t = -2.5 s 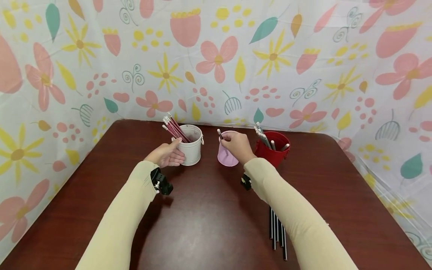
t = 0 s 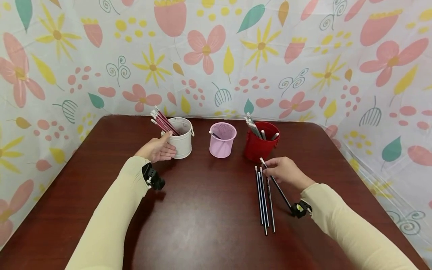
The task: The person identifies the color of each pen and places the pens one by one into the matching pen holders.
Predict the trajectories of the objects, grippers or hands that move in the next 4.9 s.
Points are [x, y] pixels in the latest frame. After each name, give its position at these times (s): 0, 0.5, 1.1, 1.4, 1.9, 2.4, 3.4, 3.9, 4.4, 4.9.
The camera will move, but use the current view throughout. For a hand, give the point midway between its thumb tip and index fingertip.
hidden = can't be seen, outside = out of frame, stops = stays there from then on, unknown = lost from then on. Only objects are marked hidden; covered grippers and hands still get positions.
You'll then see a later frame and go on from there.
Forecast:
dark blue pencil with white eraser: [277, 184] [270, 157] [250, 118] [234, 107] [224, 122] [222, 132] [218, 137] stops
dark blue pencil with white eraser: [271, 202] [271, 202] [271, 202] [271, 202] [271, 202] [271, 202] [271, 202] [271, 202] [276, 204] [281, 200]
right hand: [270, 171] [272, 152] [254, 113] [238, 101] [227, 112] [224, 131] [274, 173] [276, 188] [268, 186] [271, 181]

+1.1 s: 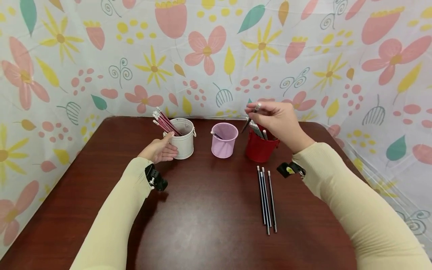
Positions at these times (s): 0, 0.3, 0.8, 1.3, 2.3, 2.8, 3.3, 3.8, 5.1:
dark blue pencil with white eraser: [250, 118] [235, 107] [225, 122] [224, 132] [219, 137] stops
dark blue pencil with white eraser: [272, 202] [272, 202] [272, 202] [272, 202] [272, 202] [272, 202] [273, 201] [278, 196] [242, 117]
right hand: [255, 113] [239, 101] [228, 112] [226, 131] [276, 173] [278, 188] [270, 186] [273, 181] [244, 102]

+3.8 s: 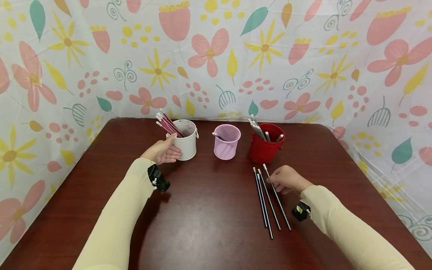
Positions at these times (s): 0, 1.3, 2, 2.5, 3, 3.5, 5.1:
dark blue pencil with white eraser: [277, 197] [240, 116] [233, 95] [227, 114] [225, 129] [227, 133] hidden
right hand: [275, 183] [246, 103] [237, 84] [230, 105] [226, 122] [228, 132] unknown

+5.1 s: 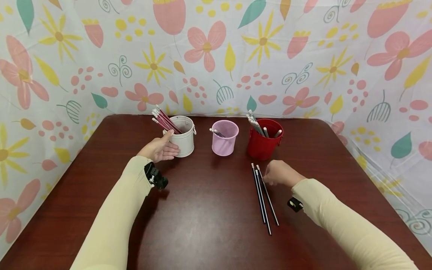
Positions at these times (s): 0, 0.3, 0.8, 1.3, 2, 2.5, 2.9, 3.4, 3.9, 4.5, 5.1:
dark blue pencil with white eraser: [268, 196] [268, 196] [269, 195] [276, 184] [284, 174] [289, 152] [291, 147] [282, 134] [271, 127] [252, 119] [231, 111]

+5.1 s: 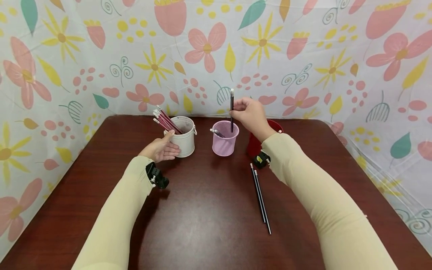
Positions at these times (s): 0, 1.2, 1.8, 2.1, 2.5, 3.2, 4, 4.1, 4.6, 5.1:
dark blue pencil with white eraser: [232, 111] [224, 124] [221, 130] [220, 132] [218, 133] [218, 133] hidden hidden hidden hidden
dark blue pencil with white eraser: [263, 202] [263, 202] [263, 202] [263, 202] [263, 202] [263, 202] [261, 206] [261, 206] [261, 207] [269, 183]
right hand: [238, 110] [231, 124] [229, 133] [229, 134] [236, 137] [266, 187] [262, 193] [262, 193] [261, 194] [268, 173]

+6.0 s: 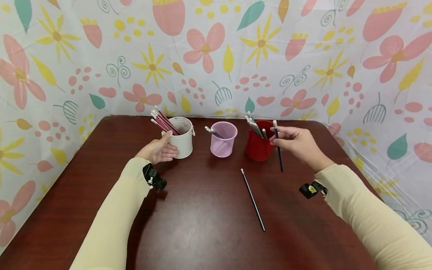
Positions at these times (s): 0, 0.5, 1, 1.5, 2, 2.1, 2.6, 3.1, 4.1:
dark blue pencil with white eraser: [278, 146] [265, 127] [234, 114] [226, 103] [227, 125] [227, 128] [223, 132] [217, 134] [217, 134]
dark blue pencil with white eraser: [253, 200] [253, 200] [253, 200] [253, 200] [253, 200] [253, 200] [253, 200] [253, 200] [260, 191]
right hand: [278, 136] [267, 114] [237, 106] [228, 97] [230, 118] [229, 122] [226, 131] [232, 131] [258, 188]

